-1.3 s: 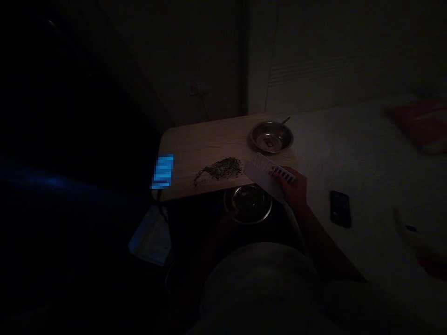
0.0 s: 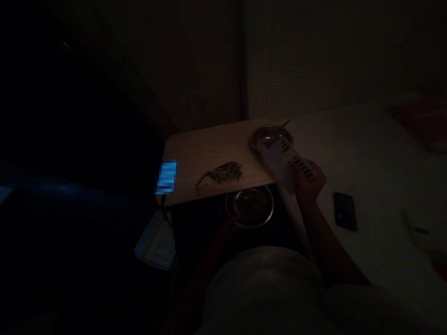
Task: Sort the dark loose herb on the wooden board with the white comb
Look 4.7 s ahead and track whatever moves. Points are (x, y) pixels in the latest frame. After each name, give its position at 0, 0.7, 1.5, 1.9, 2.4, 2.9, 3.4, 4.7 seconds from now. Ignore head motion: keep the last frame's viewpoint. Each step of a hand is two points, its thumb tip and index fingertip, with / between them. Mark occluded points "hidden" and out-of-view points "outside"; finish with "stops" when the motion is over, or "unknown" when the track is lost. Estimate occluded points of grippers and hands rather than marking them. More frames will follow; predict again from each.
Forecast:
white slotted comb: (284, 163) (278, 172) (277, 172) (250, 180) (212, 184) (210, 187) (210, 190) (206, 194)
round steel bowl: (249, 206) (247, 209) (247, 209) (239, 212) (218, 218) (212, 215) stops
left hand: (239, 217)/(241, 208) (236, 220)/(238, 210) (237, 221)/(238, 208) (227, 223)/(229, 213) (207, 231)/(207, 224) (201, 229)/(200, 220) stops
right hand: (294, 164)/(295, 162) (288, 169)/(288, 167) (288, 170)/(288, 168) (256, 174)/(258, 171) (216, 180)/(216, 176) (216, 186)/(215, 182) (213, 189)/(213, 185) (211, 193)/(209, 190)

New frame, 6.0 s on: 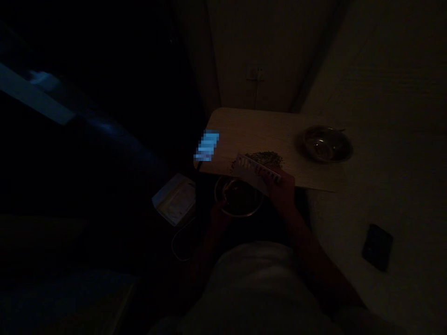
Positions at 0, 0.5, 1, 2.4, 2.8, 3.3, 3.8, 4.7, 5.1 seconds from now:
white slotted comb: (254, 172) (256, 172) (258, 173) (257, 171) (255, 171) (260, 172) (254, 172) (248, 173) (245, 170)
right hand: (262, 172)/(260, 168) (263, 171)/(260, 166) (265, 171)/(263, 166) (264, 171)/(261, 166) (263, 170)/(259, 165) (268, 171)/(265, 166) (263, 171)/(259, 166) (255, 174)/(252, 170) (253, 170)/(249, 165)

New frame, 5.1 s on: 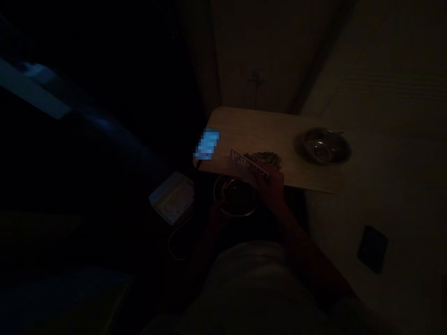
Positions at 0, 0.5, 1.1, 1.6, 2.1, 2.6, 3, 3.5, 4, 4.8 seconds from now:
white slotted comb: (245, 169) (238, 168) (246, 172) (252, 173) (321, 175) (314, 176) (307, 175) (274, 155) (258, 157) (259, 165)
round steel bowl: (237, 194) (237, 195) (238, 194) (238, 194) (244, 198) stops
right hand: (253, 169)/(250, 165) (246, 170)/(241, 165) (254, 175)/(250, 170) (261, 176)/(258, 171) (331, 175)/(334, 173) (324, 177)/(326, 174) (316, 174)/(318, 171) (279, 153)/(277, 148) (264, 154)/(257, 151) (267, 166)/(260, 162)

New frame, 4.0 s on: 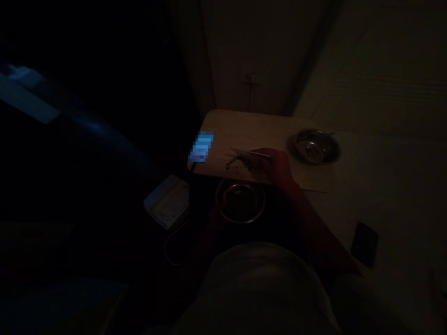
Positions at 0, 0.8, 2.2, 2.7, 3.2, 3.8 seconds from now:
white slotted comb: (251, 159) (252, 168) (262, 172) (259, 175) (269, 182) (267, 185)
pile of dark loose herb: (247, 163) (254, 161) stops
right hand: (256, 156)/(249, 153) (259, 168)/(253, 165) (269, 175)/(264, 171) (266, 175)/(259, 172) (279, 182)/(271, 180) (279, 187)/(270, 184)

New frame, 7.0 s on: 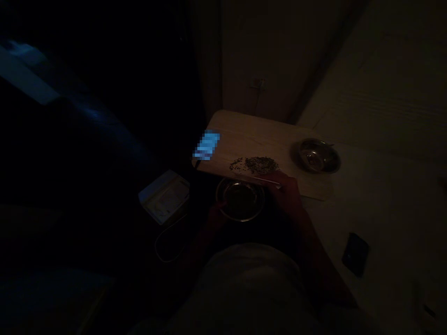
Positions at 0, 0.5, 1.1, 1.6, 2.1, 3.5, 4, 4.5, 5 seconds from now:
white slotted comb: (257, 180) (258, 179) (269, 176) (307, 176) (308, 175) (287, 157) stops
right hand: (264, 182)/(257, 178) (266, 181)/(259, 178) (277, 181)/(273, 176) (315, 177)/(320, 171) (314, 179)/(317, 173) (289, 165)/(293, 158) (289, 165)/(294, 157) (291, 165)/(295, 158) (295, 168)/(299, 158)

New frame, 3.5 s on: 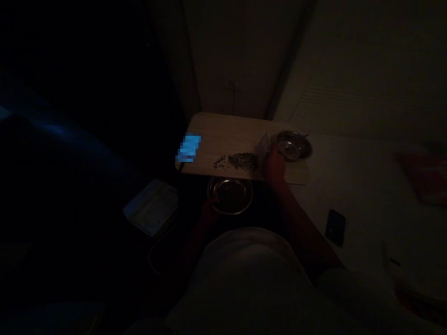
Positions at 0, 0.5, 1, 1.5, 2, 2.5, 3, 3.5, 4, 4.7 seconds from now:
right hand: (267, 155)/(270, 149) (267, 155)/(270, 148) (268, 155)/(271, 149) (272, 157)/(274, 149) (270, 158)/(273, 148) (270, 158)/(272, 148) (270, 158)/(275, 143) (265, 158)/(269, 139) stops

